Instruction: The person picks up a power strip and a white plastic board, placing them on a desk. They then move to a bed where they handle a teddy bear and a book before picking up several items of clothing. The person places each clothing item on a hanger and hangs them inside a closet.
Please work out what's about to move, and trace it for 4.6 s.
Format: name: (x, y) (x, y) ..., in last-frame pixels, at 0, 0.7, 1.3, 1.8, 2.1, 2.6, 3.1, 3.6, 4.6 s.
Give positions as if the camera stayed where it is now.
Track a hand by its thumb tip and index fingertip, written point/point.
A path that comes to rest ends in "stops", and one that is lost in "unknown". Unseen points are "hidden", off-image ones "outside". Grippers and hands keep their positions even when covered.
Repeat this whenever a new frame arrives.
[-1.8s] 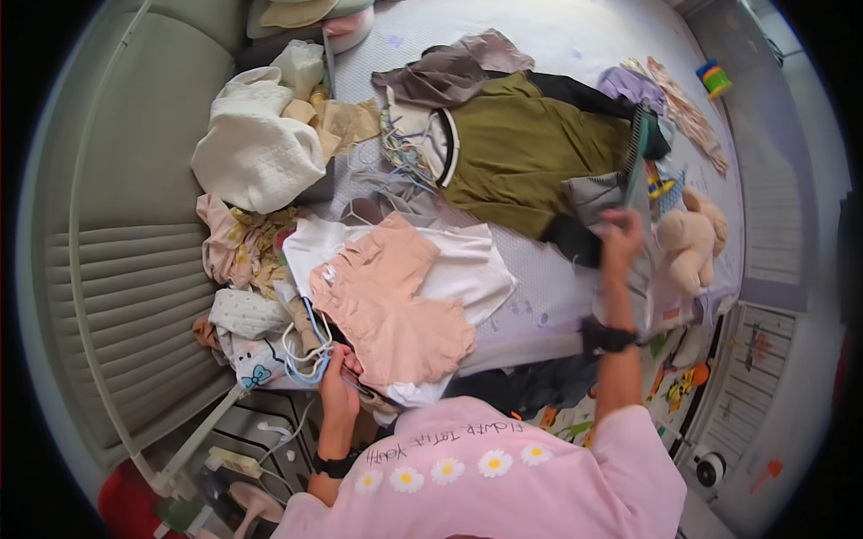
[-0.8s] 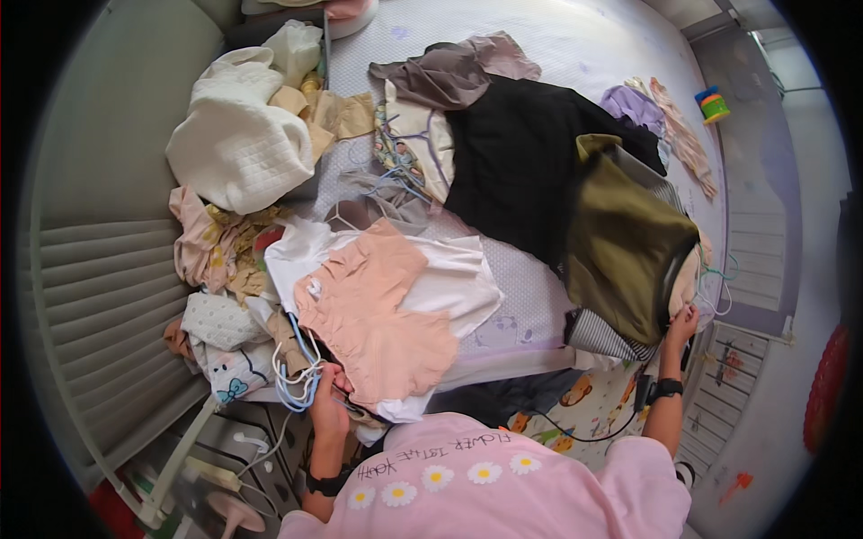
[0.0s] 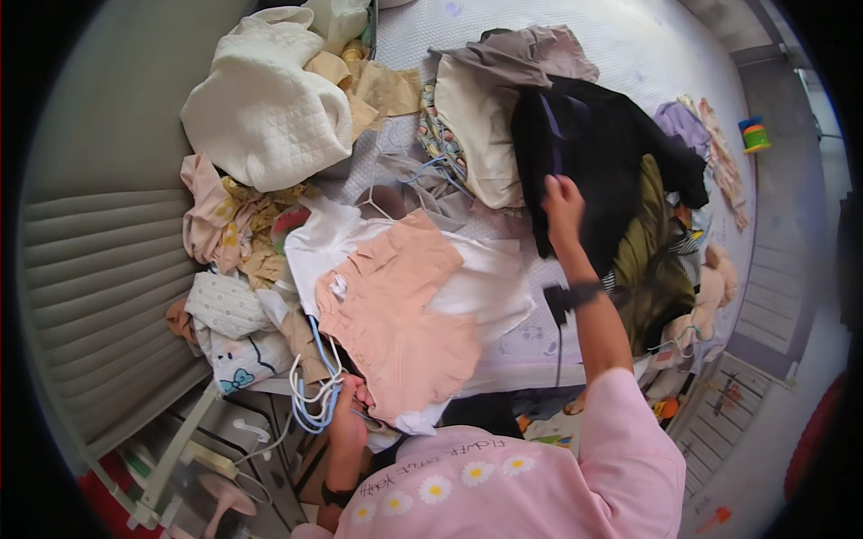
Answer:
bundle of clothes on hangers: (391, 323) (384, 323) (380, 325) (366, 333) (372, 329) (373, 326) (383, 324) (390, 330) outside
black garment: (593, 162) (619, 219) stops
cream garment on blue hanger: (479, 128) (494, 135) (462, 210) (362, 323) (375, 308) (372, 294) (380, 308) (406, 358) hidden
colorful patterned garment: (434, 132) (434, 132) (434, 132) (434, 132) (434, 132) (477, 127) (529, 31) (597, 177) outside
mauve garment: (560, 54) (560, 54) (560, 54) (560, 54) (560, 54) (560, 54) (579, 148) (566, 108) (566, 108)
gray-brown garment: (496, 61) (496, 61) (496, 61) (496, 61) (496, 61) (496, 61) (508, 39) (535, 122) (535, 122)
light gray garment: (431, 189) (431, 189) (431, 189) (431, 189) (431, 189) (431, 189) (510, 110) (502, 236) hidden
purple hanger: (556, 135) (665, 310) (665, 310) hidden hidden hidden hidden hidden hidden
left hand: (348, 378)/(355, 383) (349, 381)/(357, 387) (362, 374)/(373, 374) (360, 385)/(361, 373) (361, 384)/(363, 375) (359, 385)/(362, 375) (357, 383)/(359, 375) (356, 373)/(359, 366) outside
right hand: (554, 181)/(553, 181) (474, 188)/(466, 174) (484, 258)/(481, 255) (411, 254)/(407, 239) (416, 188)/(413, 178) (471, 171)/(469, 155) (574, 103)/(574, 92) (576, 204)/(581, 188) outside

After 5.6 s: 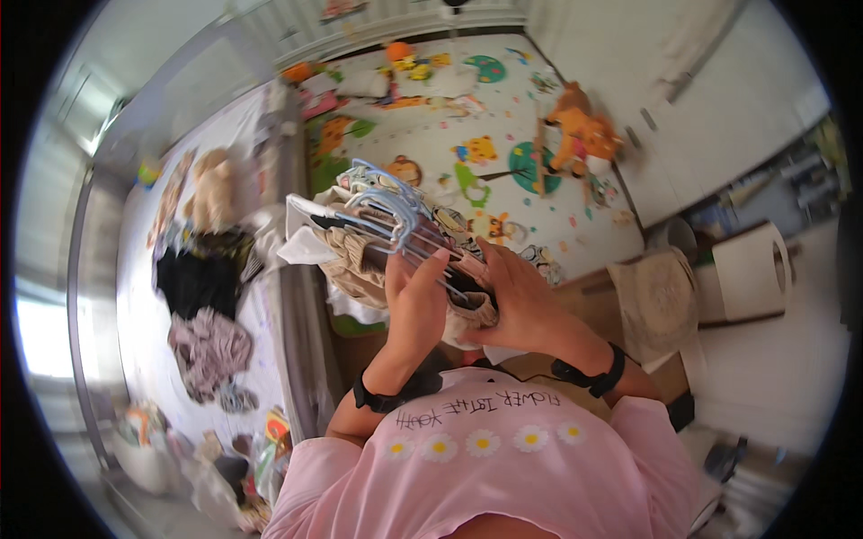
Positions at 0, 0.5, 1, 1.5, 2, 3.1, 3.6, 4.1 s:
bundle of clothes on hangers: (384, 249) (620, 217) (695, 209) (708, 219) (729, 207) (755, 212) (759, 210) (758, 218)
colorful patterned garment: (452, 226) (684, 229) hidden hidden hidden hidden hidden hidden
left hand: (437, 254)/(426, 225) (635, 232)/(632, 220) (720, 226)/(721, 223) (704, 198)/(697, 181) (613, 194)/(597, 183) (595, 233)/(593, 222) (605, 250)/(602, 238) (595, 256)/(582, 248)
right hand: (467, 327)/(472, 252) (611, 290)/(636, 268) (683, 270)/(701, 259) (734, 230)/(738, 236) (767, 198)/(768, 201) (777, 205)/(777, 207) (778, 214)/(780, 215) (774, 222)/(776, 225)

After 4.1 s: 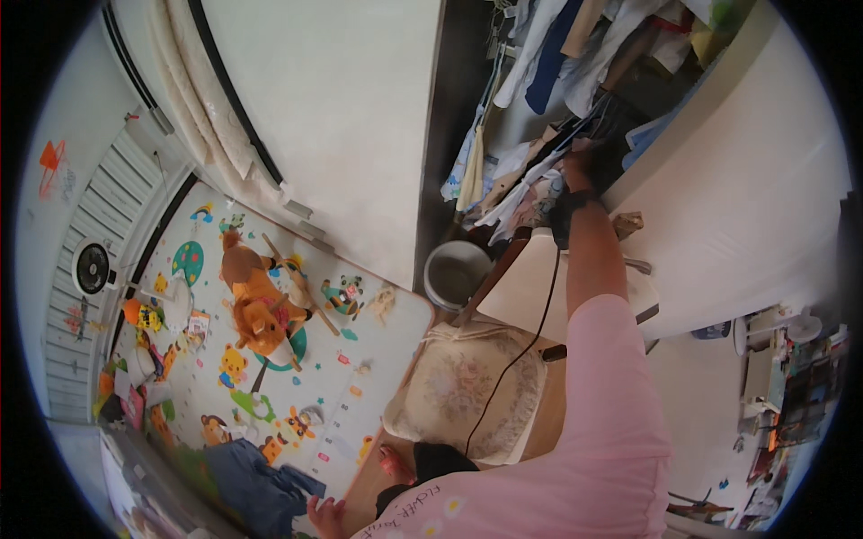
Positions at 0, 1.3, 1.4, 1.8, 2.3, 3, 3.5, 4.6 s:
left hand: (331, 502)/(321, 493) outside outside outside outside outside unknown
right hand: (564, 155)/(571, 154) (278, 524)/(274, 513) (287, 536)/(285, 527) (277, 526)/(279, 521) outside outside unknown

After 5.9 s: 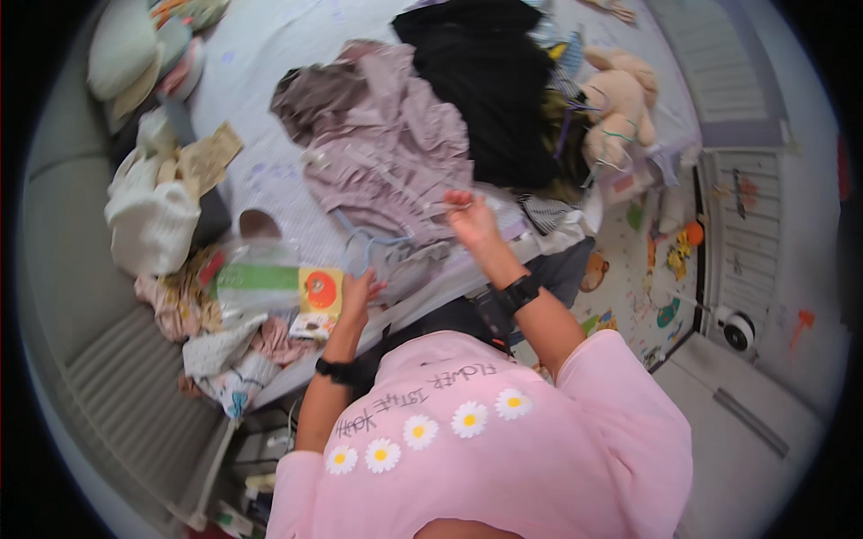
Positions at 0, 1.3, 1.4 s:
black garment: (485, 88) (429, 111) (417, 120)
white wire hanger: (411, 199) (335, 281) (333, 282)
purple hanger: (566, 128) (392, 187) (378, 210)
left hand: (375, 266)/(365, 260) (308, 266)/(330, 260) (309, 267)/(330, 261)
right hand: (482, 195)/(468, 196) (429, 216)/(424, 213) (415, 228)/(410, 226)

